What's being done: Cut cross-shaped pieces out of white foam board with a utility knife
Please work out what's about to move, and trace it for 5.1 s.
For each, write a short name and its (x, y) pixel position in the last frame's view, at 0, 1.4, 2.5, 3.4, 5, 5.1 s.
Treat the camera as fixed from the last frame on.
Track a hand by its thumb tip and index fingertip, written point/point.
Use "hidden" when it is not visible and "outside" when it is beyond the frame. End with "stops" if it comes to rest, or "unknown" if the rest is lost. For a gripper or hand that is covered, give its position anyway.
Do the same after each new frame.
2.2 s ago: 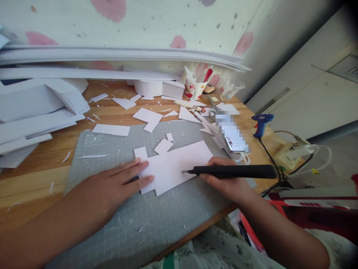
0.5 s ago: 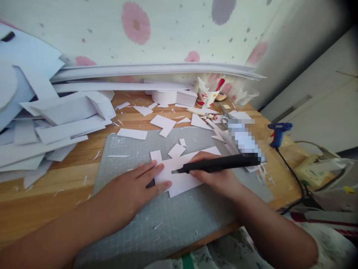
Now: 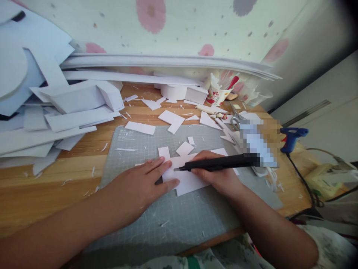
black utility knife: (219, 163) (217, 163) (231, 167) (245, 177) (283, 191) (285, 193)
left hand: (151, 187)/(175, 181) (140, 185)/(176, 182) (144, 183)/(175, 181) (144, 182)/(174, 180) (156, 184)/(172, 173) (160, 187)/(169, 164)
right hand: (191, 169)/(190, 165) (190, 171)/(193, 170) (202, 172)/(205, 173) (213, 177)/(221, 182) (246, 185)/(247, 188) (247, 185)/(245, 186)

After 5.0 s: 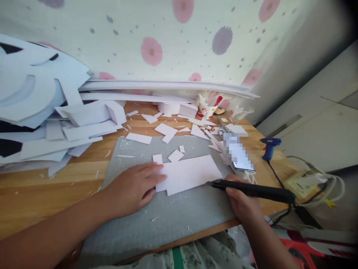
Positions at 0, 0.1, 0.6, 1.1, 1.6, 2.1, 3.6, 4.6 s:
black utility knife: (253, 191) (254, 192) (234, 194) (214, 195) (207, 203) (205, 223) (201, 172) (202, 172)
cross-shaped white foam board piece: (187, 173) (187, 173) (189, 179) (181, 179) (176, 172) (179, 176) (179, 179) (179, 179)
left hand: (151, 188)/(165, 179) (154, 191)/(163, 170) (164, 199)/(173, 173) (160, 202)/(162, 187) (155, 195)/(163, 193) (152, 193)/(162, 191) (156, 197)/(164, 187) (158, 195)/(164, 187)
right hand: (226, 187)/(227, 191) (226, 187)/(225, 188) (210, 198)/(208, 190) (186, 186)/(187, 179) (179, 191)/(179, 184) (178, 200)/(176, 196) (180, 179)/(180, 175) (180, 179)/(179, 176)

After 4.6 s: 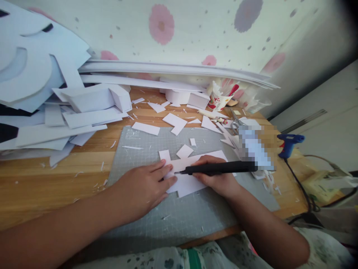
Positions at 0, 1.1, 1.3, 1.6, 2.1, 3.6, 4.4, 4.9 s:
black utility knife: (219, 168) (223, 170) (227, 170) (232, 174) (233, 177) (253, 213) (208, 201) (208, 201)
cross-shaped white foam board piece: (190, 179) (190, 179) (190, 179) (190, 179) (190, 179) (190, 179) (193, 123) (191, 118)
left hand: (168, 190)/(175, 182) (167, 189)/(174, 180) (167, 188)/(174, 181) (167, 188)/(174, 181) (164, 188)/(173, 180) (164, 186)/(173, 167) (149, 163)/(151, 141) (142, 155)/(151, 134)
right hand: (193, 174)/(192, 171) (200, 177)/(198, 173) (202, 177)/(200, 174) (205, 178)/(204, 176) (209, 180)/(208, 178) (248, 192)/(233, 181) (204, 157)/(192, 140) (195, 143)/(189, 139)

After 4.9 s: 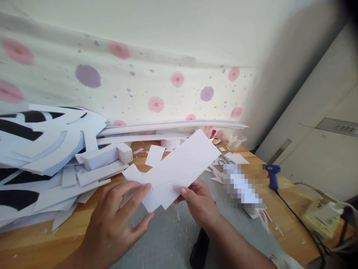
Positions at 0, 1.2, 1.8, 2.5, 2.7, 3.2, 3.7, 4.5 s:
black utility knife: (200, 247) (200, 247) (200, 247) (200, 247) (200, 247) (200, 247) (200, 247) (220, 220)
cross-shaped white foam board piece: (177, 170) (183, 176) (188, 172) (191, 171) (196, 172) (196, 167) (172, 142) (171, 160)
curved triangular white foam offcut: hidden (172, 196) (173, 197) (175, 197) (178, 198) (176, 199) (152, 229) (152, 229)
left hand: (143, 204)/(150, 187) (147, 201)/(143, 179) (150, 203)/(146, 181) (153, 205)/(151, 181) (155, 207)/(154, 182) (154, 207)/(152, 181) (139, 195)/(132, 168) (139, 198)/(162, 187)
right hand: (181, 190)/(178, 185) (179, 195)/(183, 182) (183, 191)/(186, 180) (185, 192)/(185, 184) (189, 191)/(190, 180) (187, 195)/(182, 192) (190, 202)/(185, 190) (217, 225)/(213, 198)

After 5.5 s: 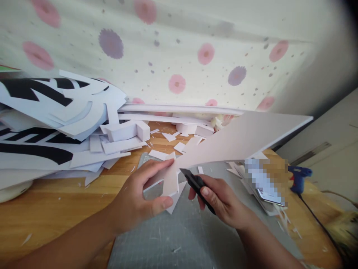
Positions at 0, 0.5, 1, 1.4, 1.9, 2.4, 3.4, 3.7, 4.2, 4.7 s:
black utility knife: (199, 188) (194, 188) (202, 190) (198, 187) (196, 199) (199, 187) (210, 187) (213, 187) (209, 191) (214, 191)
cross-shaped white foam board piece: (227, 144) (235, 149) (236, 147) (238, 150) (238, 154) (236, 151) (185, 150) (180, 154) (169, 163) (178, 162)
left hand: (172, 197)/(174, 161) (173, 207)/(177, 165) (174, 202)/(172, 159) (176, 208)/(175, 162) (175, 210)/(176, 162) (174, 207)/(176, 163) (164, 170)/(190, 173) (169, 173)/(174, 175) (174, 186)/(165, 187) (169, 181)/(169, 184)
right hand: (201, 189)/(191, 200) (196, 193)/(194, 203) (203, 202)/(190, 189) (198, 194)/(192, 195) (199, 206)/(192, 210) (196, 193)/(194, 199) (195, 176)/(195, 172) (195, 179)/(197, 176) (190, 188)/(192, 184) (196, 182)/(198, 178)

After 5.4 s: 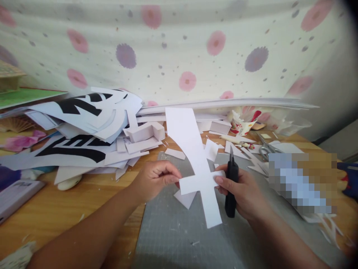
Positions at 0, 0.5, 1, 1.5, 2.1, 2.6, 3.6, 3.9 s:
black utility knife: (231, 187) (230, 186) (228, 186) (231, 185) (226, 188) (229, 191) (257, 171) (258, 169)
cross-shaped white foam board piece: (195, 158) (195, 159) (193, 161) (195, 157) (186, 161) (182, 174) (194, 152) (196, 184)
left hand: (180, 176)/(180, 180) (173, 174)/(178, 180) (168, 178)/(171, 184) (176, 161)/(173, 173) (187, 172)/(182, 179) (160, 146)/(161, 145) (151, 140)/(156, 138) (176, 181)/(182, 176)
right hand: (214, 175)/(216, 172) (212, 174)/(215, 172) (210, 176)/(214, 174) (213, 175)/(215, 174) (206, 183)/(210, 180) (209, 190)/(210, 187) (250, 155)/(256, 160) (249, 153)/(255, 155)

